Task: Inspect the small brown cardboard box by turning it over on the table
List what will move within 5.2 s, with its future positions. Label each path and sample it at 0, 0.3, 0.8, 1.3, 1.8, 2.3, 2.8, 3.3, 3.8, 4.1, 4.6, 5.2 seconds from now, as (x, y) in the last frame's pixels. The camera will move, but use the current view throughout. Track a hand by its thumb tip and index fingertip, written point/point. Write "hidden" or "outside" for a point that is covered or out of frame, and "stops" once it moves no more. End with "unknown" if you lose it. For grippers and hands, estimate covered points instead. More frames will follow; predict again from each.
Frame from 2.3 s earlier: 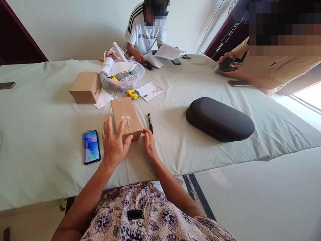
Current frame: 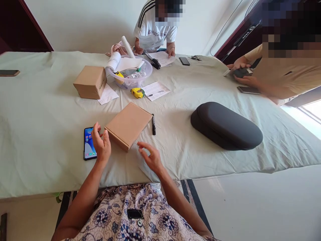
left hand: (106, 131)/(98, 123) (130, 148)/(121, 136) (131, 138)/(118, 127) (127, 137)/(116, 127) (118, 146)/(112, 139) (116, 145)/(111, 140) (119, 143)/(104, 130) (123, 137)/(114, 127) (116, 141)/(108, 133) (116, 141)/(112, 141) (118, 144)/(110, 139) (120, 136)/(106, 127)
right hand: (140, 149)/(137, 143) (148, 121)/(152, 111) (133, 137)/(150, 125) (154, 135)/(152, 132) (143, 143)/(145, 138) (147, 142)/(148, 138) (144, 138)/(160, 126) (139, 134)/(152, 123) (150, 138)/(147, 137) (148, 141)/(145, 141) (153, 142)/(156, 135) (152, 132)/(154, 128)

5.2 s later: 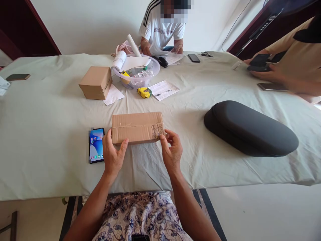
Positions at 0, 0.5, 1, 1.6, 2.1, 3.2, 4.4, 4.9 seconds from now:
brown cardboard box with black scribbles: (137, 128) (137, 125) (137, 127) (137, 126) (144, 124) (135, 124) (135, 126) (134, 126)
left hand: (126, 139)/(112, 129) (138, 134)/(121, 125) (122, 136)/(120, 127) (120, 140)/(116, 131) (121, 141)/(120, 136) (132, 133)/(132, 123) (127, 134)/(132, 128) (124, 135)/(128, 128)
right hand: (161, 135)/(164, 131) (141, 133)/(160, 120) (161, 131)/(161, 124) (156, 140)/(155, 135) (161, 131)/(157, 129) (137, 131)/(146, 131) (158, 133)/(154, 123) (146, 145)/(145, 133)

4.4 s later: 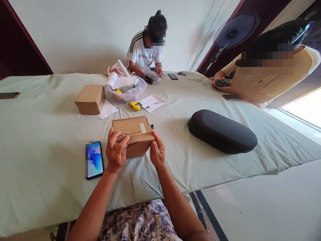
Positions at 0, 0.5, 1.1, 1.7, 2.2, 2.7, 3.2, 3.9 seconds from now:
brown cardboard box with black scribbles: (132, 137) (131, 137) (132, 135) (135, 132) (130, 129) (126, 127) (134, 133) (130, 134)
left hand: (126, 145)/(131, 138) (124, 146)/(127, 139) (125, 149)/(115, 138) (132, 148)/(118, 139) (129, 147)/(122, 136) (124, 146)/(113, 137) (134, 148)/(118, 137) (130, 147)/(114, 136)
right hand: (154, 142)/(148, 133) (143, 155)/(141, 143) (144, 153)/(142, 141) (146, 151)/(142, 143) (152, 147)/(150, 140) (146, 143)/(145, 140) (141, 147)/(149, 139) (146, 144)/(145, 139)

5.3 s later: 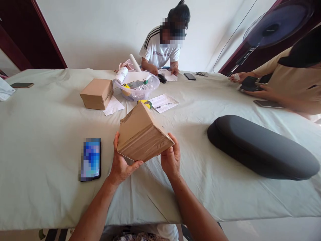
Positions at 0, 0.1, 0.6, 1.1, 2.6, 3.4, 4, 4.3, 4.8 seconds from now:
left hand: (142, 162)/(117, 134) (144, 163)/(118, 135) (143, 162)/(117, 144) (141, 162)/(117, 144) (114, 146)/(113, 133) (118, 144)/(117, 136) (126, 145)/(112, 135) (127, 148)/(110, 138) (128, 148)/(111, 137)
right hand: (169, 146)/(166, 133) (170, 145)/(167, 132) (171, 144)/(168, 134) (172, 145)/(168, 135) (170, 139)/(166, 133) (165, 140)/(163, 131) (153, 144)/(162, 130) stops

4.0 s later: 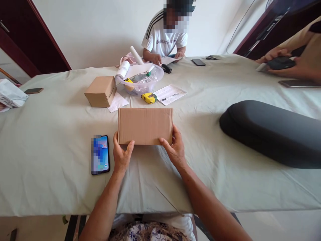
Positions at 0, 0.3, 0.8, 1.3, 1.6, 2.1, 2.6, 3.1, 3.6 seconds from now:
brown cardboard box with black scribbles: (145, 127) (147, 127) (146, 132) (147, 132) (148, 131) (146, 126) (145, 124) (146, 130) (139, 130)
left hand: (133, 140)/(119, 131) (134, 143)/(117, 134) (135, 142)/(118, 133) (144, 144)/(124, 135) (131, 142)/(120, 134) (134, 141)/(123, 134) (128, 140)/(119, 133) (126, 141)/(118, 137) (120, 136)/(114, 133)
right hand: (160, 138)/(170, 123) (162, 139)/(174, 125) (160, 140)/(171, 127) (154, 142)/(164, 131) (172, 136)/(172, 128) (168, 133)/(168, 130) (161, 137)/(169, 124) (168, 138)/(172, 129) (162, 141)/(164, 126)

